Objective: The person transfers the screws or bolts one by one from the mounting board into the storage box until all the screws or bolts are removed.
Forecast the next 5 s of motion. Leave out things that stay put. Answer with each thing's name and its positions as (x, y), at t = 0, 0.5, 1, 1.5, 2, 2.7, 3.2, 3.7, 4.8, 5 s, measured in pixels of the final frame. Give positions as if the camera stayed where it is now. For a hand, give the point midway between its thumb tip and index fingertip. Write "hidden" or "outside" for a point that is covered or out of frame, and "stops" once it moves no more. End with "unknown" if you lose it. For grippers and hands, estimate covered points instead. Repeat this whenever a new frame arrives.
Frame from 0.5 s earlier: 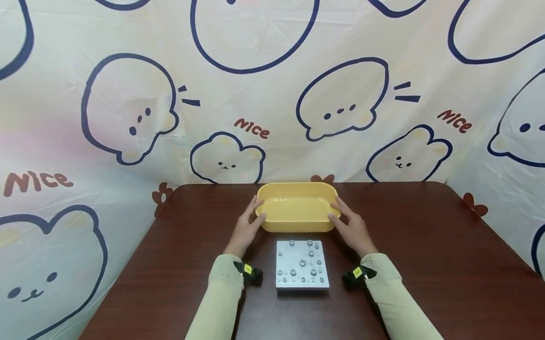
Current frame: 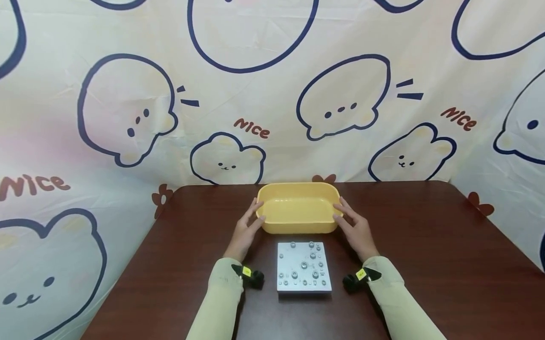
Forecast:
yellow plastic storage box: (298, 208) (299, 208) (298, 209) (298, 211) (298, 213) (298, 216) stops
right hand: (329, 209) (329, 208) (329, 210) (330, 212) (332, 214) (332, 217) (323, 227) (315, 250) stops

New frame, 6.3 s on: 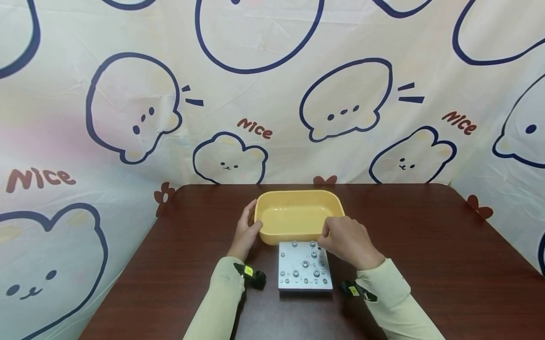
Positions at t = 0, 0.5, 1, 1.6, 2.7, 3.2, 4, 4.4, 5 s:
small silver bolt: (320, 243) (319, 239) (317, 233) (310, 220) (308, 224) (308, 225) (305, 222) stops
right hand: (318, 240) (314, 235) (316, 226) (310, 215) (307, 220) stops

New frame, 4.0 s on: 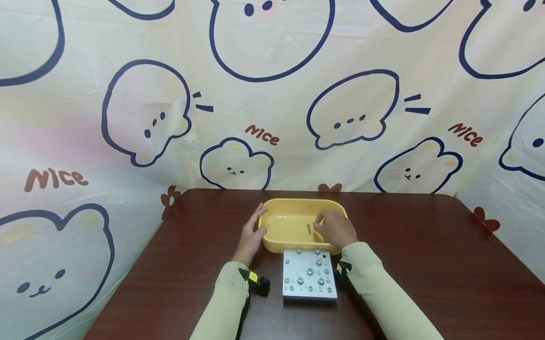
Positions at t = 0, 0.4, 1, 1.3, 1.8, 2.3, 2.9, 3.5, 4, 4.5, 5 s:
right hand: (312, 226) (312, 226) (311, 224) (311, 222) (312, 211) (324, 209) (324, 248) (324, 265) (324, 270) stops

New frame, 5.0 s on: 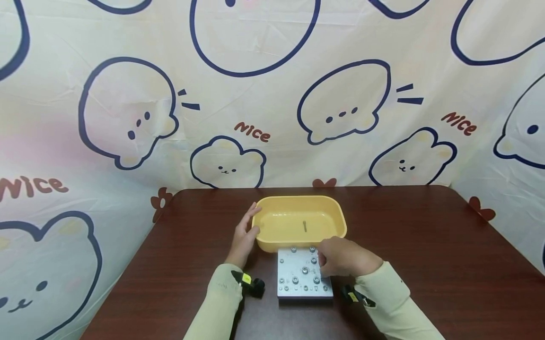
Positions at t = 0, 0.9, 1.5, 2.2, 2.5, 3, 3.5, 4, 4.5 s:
small silver bolt: (322, 268) (321, 268) (321, 267) (320, 265) (320, 263) (318, 260) (319, 249) (319, 237) (318, 231)
right hand: (317, 272) (316, 275) (317, 272) (315, 263) (314, 260) (312, 253) (314, 244) (317, 231) (316, 225)

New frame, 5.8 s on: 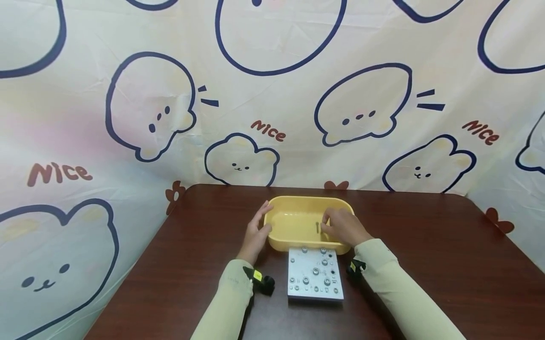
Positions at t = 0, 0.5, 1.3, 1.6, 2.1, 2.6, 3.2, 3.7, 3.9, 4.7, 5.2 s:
right hand: (320, 226) (318, 226) (318, 225) (317, 225) (317, 219) (322, 224) (323, 254) (326, 281) (329, 286) (331, 293) (331, 293)

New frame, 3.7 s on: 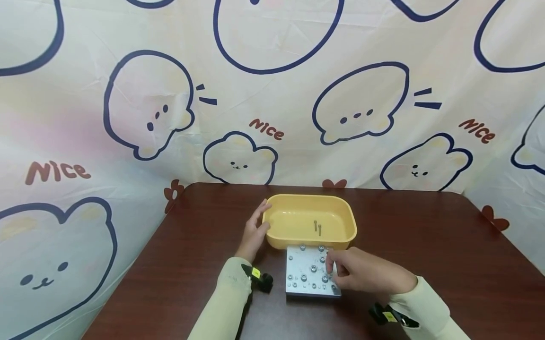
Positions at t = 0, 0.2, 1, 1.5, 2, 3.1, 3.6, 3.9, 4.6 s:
small silver bolt: (333, 287) (334, 287) (334, 287) (333, 286) (333, 286) (333, 284) (332, 282) (333, 275) (337, 251)
right hand: (324, 278) (327, 283) (328, 290) (328, 290) (328, 289) (327, 284) (327, 281) (327, 271) (333, 248)

